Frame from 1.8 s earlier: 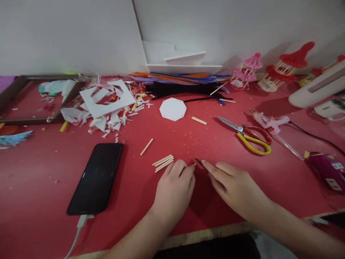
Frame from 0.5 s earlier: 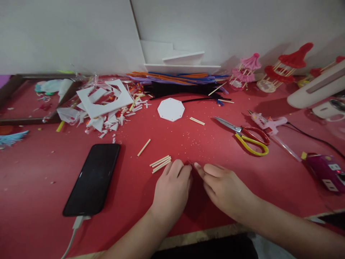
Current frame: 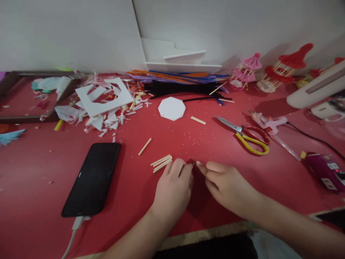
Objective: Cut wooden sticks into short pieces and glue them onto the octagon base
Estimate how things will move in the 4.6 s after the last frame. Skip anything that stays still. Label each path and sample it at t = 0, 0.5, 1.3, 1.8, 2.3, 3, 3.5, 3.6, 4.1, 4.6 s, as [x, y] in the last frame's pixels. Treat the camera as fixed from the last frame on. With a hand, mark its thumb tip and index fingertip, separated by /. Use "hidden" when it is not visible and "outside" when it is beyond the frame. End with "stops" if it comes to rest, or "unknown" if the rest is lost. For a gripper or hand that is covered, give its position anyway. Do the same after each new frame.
green utility knife: [202, 170] [218, 172] [217, 155] [215, 162] [215, 168] [216, 172] [217, 176] stops
short wooden stick: hidden [193, 167] [197, 163] [200, 159] [202, 163] [204, 166] [204, 167] [204, 166] [206, 168] [205, 172]
left hand: [188, 171]/[192, 173] [184, 171]/[191, 169] [197, 159]/[202, 162] [200, 164]/[203, 167] [202, 167]/[204, 169] [199, 172]/[206, 174] [200, 171]/[206, 173] [197, 172]/[205, 174] [196, 175]/[207, 177] [193, 177]/[206, 179]
right hand: [208, 175]/[196, 173] [209, 170]/[203, 161] [210, 159]/[204, 150] [204, 167]/[209, 162] [206, 174]/[211, 169] [206, 179]/[219, 176] [207, 184]/[220, 179] stops

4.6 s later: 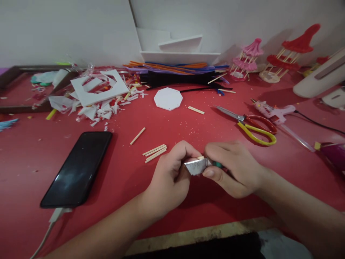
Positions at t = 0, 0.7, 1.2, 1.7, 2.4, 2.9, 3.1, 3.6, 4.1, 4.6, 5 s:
green utility knife: [213, 163] [211, 162] [211, 162] [212, 163] [211, 159] [212, 164] [212, 166] [213, 169] [214, 169] [212, 169] [226, 137]
short wooden stick: [199, 158] [195, 153] [198, 155] [199, 156] [192, 150] [200, 157] [200, 159] [201, 161] [202, 163] [199, 162] [198, 184]
left hand: [186, 166]/[199, 165] [188, 159]/[197, 159] [190, 161]/[200, 163] [190, 163]/[200, 164] [187, 155]/[194, 159] [192, 166]/[203, 168] [192, 168]/[201, 172] [190, 172]/[200, 171] [194, 173]/[201, 173] [192, 168]/[199, 176] [189, 172]/[196, 190]
right hand: [202, 171]/[217, 169] [198, 170]/[212, 169] [199, 169]/[215, 168] [200, 171]/[215, 168] [201, 166]/[214, 167] [200, 172]/[217, 169] [200, 175]/[217, 172] [202, 178]/[218, 174] [202, 180]/[218, 176] [200, 179]/[217, 175] [217, 143]/[230, 152]

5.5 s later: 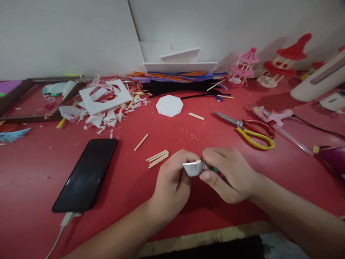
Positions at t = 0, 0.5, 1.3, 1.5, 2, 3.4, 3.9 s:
green utility knife: [211, 168] [211, 172] [211, 169] [221, 150] [210, 172] [212, 174] [212, 171]
short wooden stick: [197, 161] [198, 166] [194, 164] [185, 170] [197, 165] [199, 167] [199, 164]
left hand: [189, 166]/[200, 172] [190, 170]/[198, 177] [182, 172]/[195, 179] [181, 167]/[191, 182] [190, 170]/[196, 178] [193, 171]/[198, 179] [189, 169]/[199, 174]
right hand: [199, 174]/[214, 174] [200, 182]/[214, 177] [201, 174]/[213, 171] [211, 150]/[222, 156] [198, 181]/[212, 177] [202, 183]/[214, 179] [202, 181]/[214, 176]

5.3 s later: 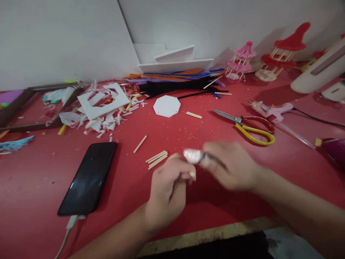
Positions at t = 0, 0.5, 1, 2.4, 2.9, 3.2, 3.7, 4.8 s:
green utility knife: [209, 158] [208, 171] [210, 175] [227, 161] [227, 164] [229, 181] [225, 177] [221, 160]
short wooden stick: [192, 174] [191, 165] [194, 170] [204, 159] [200, 163] [197, 186] [194, 176] [197, 156]
short wooden stick: [140, 144] [140, 144] [140, 144] hidden [148, 142] [195, 169] [196, 176] [176, 153]
left hand: [181, 173]/[191, 185] [185, 168]/[193, 177] [188, 175]/[194, 184] [169, 150]/[169, 147] [145, 142]/[150, 143] [196, 158]/[199, 161] [203, 166]/[198, 169] [182, 147]/[180, 148]
right hand: [203, 161]/[215, 163] [196, 178]/[210, 176] [198, 186]/[211, 181] [202, 176]/[202, 143] [200, 175]/[200, 139] [201, 202]/[197, 154] [201, 196]/[195, 151] [200, 170]/[195, 139]

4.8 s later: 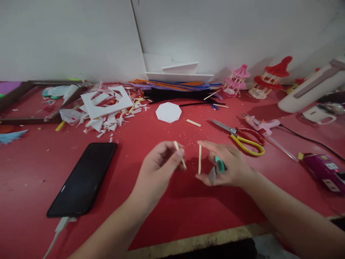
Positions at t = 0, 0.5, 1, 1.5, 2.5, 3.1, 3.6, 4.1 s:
green utility knife: [219, 165] [168, 149] [159, 148] [194, 112] [200, 142] [221, 162] [221, 174] [224, 173]
short wooden stick: [200, 159] [169, 158] [146, 157] hidden hidden [153, 157] stops
short wooden stick: [181, 155] [109, 128] [93, 126] [155, 137] [170, 149] [195, 174] [197, 174] [200, 174]
short wooden stick: [194, 123] [194, 123] [194, 123] [194, 123] [195, 153] [203, 166] [200, 174] [203, 173]
left hand: [184, 151]/[182, 152] [108, 123]/[103, 123] [90, 119]/[84, 120] [156, 131]/[157, 131] [172, 143]/[175, 144] [205, 172]/[202, 169] [207, 172]/[199, 164] [208, 176]/[202, 165]
right hand: [199, 175]/[196, 144] [172, 157]/[154, 146] [160, 156]/[157, 154] [196, 120]/[196, 118] [205, 152]/[204, 152] [202, 169]/[202, 166] [201, 192]/[197, 156] [200, 193]/[199, 157]

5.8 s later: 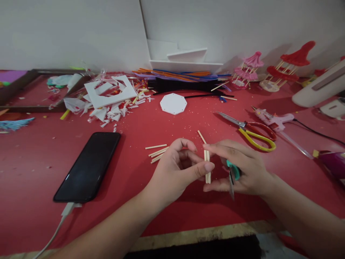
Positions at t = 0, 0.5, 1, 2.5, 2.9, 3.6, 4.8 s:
green utility knife: [233, 170] [234, 171] [234, 170] [230, 169] [226, 155] [218, 161] [220, 166]
short wooden stick: [206, 166] [206, 167] [206, 167] hidden [158, 142] stops
short wooden stick: [209, 166] [209, 167] [209, 167] [206, 162] [191, 156] [202, 154] [207, 159]
left hand: [214, 165]/[196, 152] [214, 167]/[195, 154] [214, 167]/[196, 154] [192, 143]/[190, 144] [198, 142]/[197, 144] [204, 159]/[206, 166] [198, 166]/[209, 170]
right hand: [205, 190]/[204, 149] [207, 189]/[205, 147] [207, 189]/[205, 150] [206, 181]/[204, 146] [206, 166]/[209, 136] [210, 168]/[213, 165] [211, 173]/[220, 171]

